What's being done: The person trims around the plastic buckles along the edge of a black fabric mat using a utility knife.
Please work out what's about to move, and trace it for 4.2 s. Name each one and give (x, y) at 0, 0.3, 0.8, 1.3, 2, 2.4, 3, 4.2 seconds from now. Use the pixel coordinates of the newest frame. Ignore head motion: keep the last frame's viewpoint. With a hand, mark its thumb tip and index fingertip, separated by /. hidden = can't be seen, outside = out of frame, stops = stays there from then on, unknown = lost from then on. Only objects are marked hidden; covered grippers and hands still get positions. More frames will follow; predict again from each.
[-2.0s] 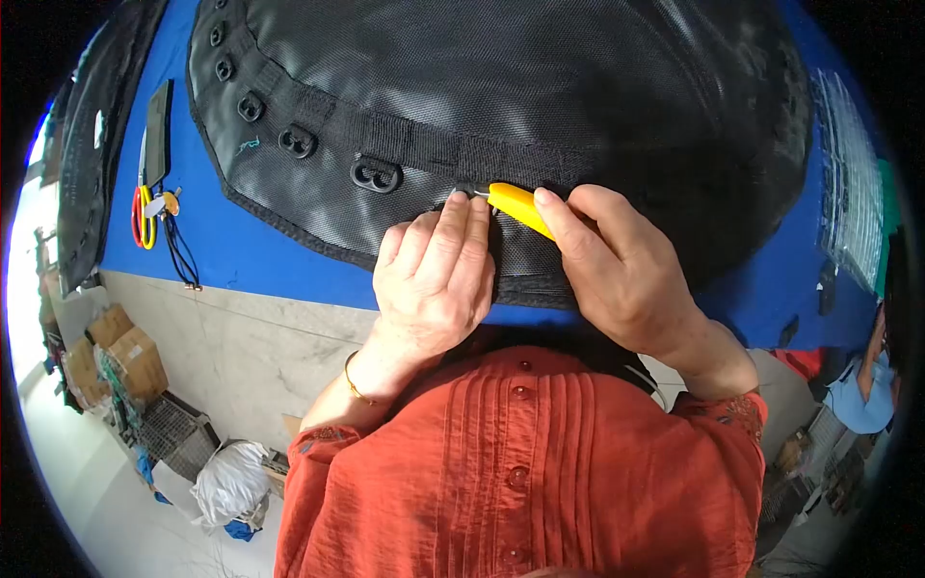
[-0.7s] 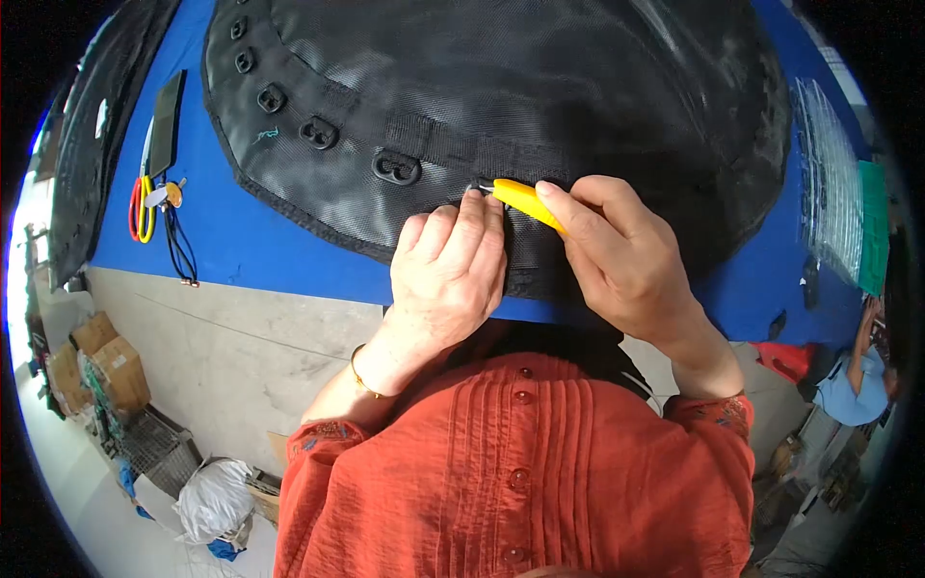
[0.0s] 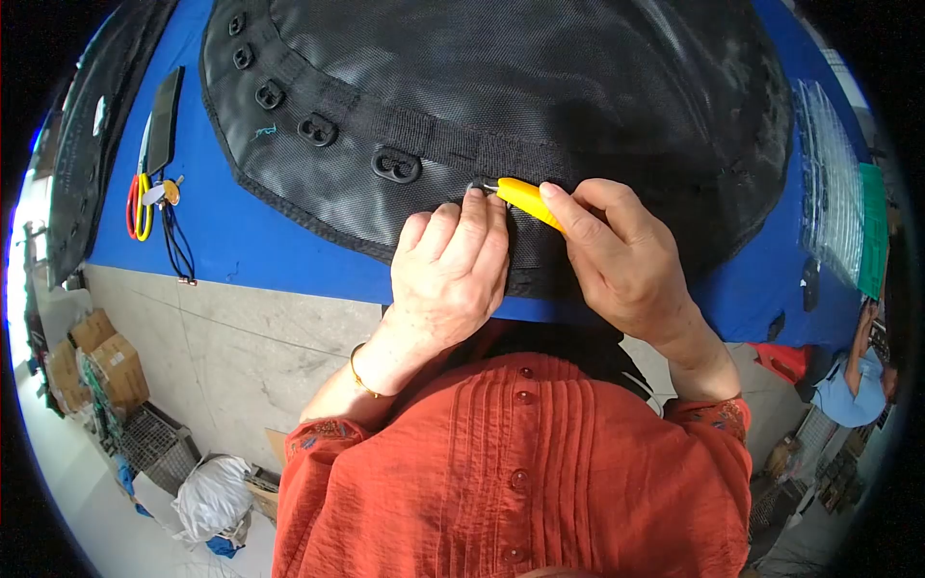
yellow utility knife: (538, 204) (538, 204) (544, 204) (534, 201) (553, 213) (559, 213) (530, 198) (571, 183)
right hand: (576, 226)/(548, 189) (576, 227)/(551, 188) (575, 229)/(554, 186) (569, 229)/(548, 187) (584, 238)/(566, 197) (592, 236)/(574, 196) (570, 222)/(543, 184) (597, 209)/(583, 170)

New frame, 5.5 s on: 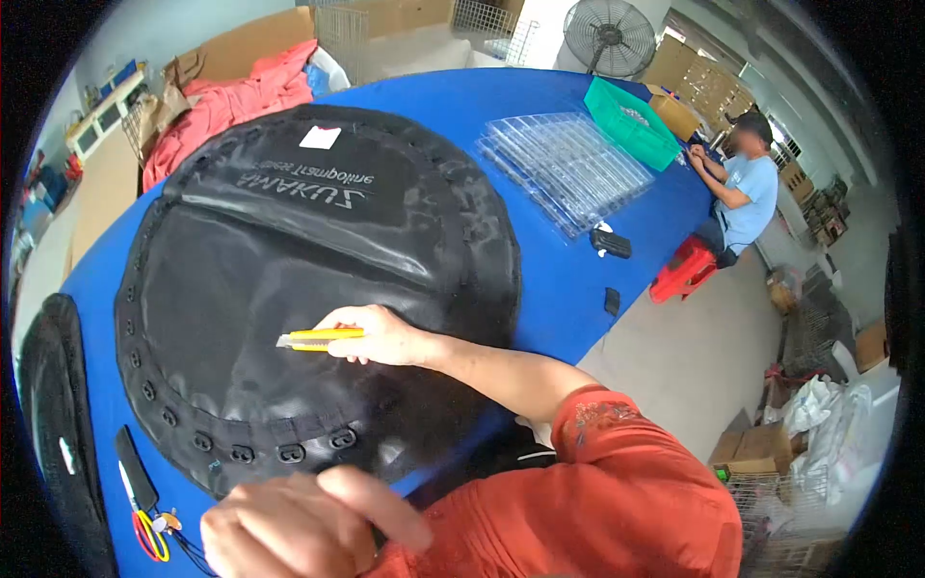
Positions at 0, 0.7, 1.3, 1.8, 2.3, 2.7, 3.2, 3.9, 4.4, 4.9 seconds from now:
yellow utility knife: (327, 340) (325, 337) (328, 340) (329, 340) (327, 340) (326, 341) (325, 339) (323, 341) (322, 343) (352, 382)
right hand: (329, 351)/(316, 337) (331, 350)/(316, 336) (332, 349)/(318, 336) (333, 348)/(320, 333) (331, 348)/(322, 332) (332, 348)/(321, 333) (334, 350)/(317, 335) (333, 352)/(319, 339) (333, 353)/(319, 341) (367, 381)/(340, 373)

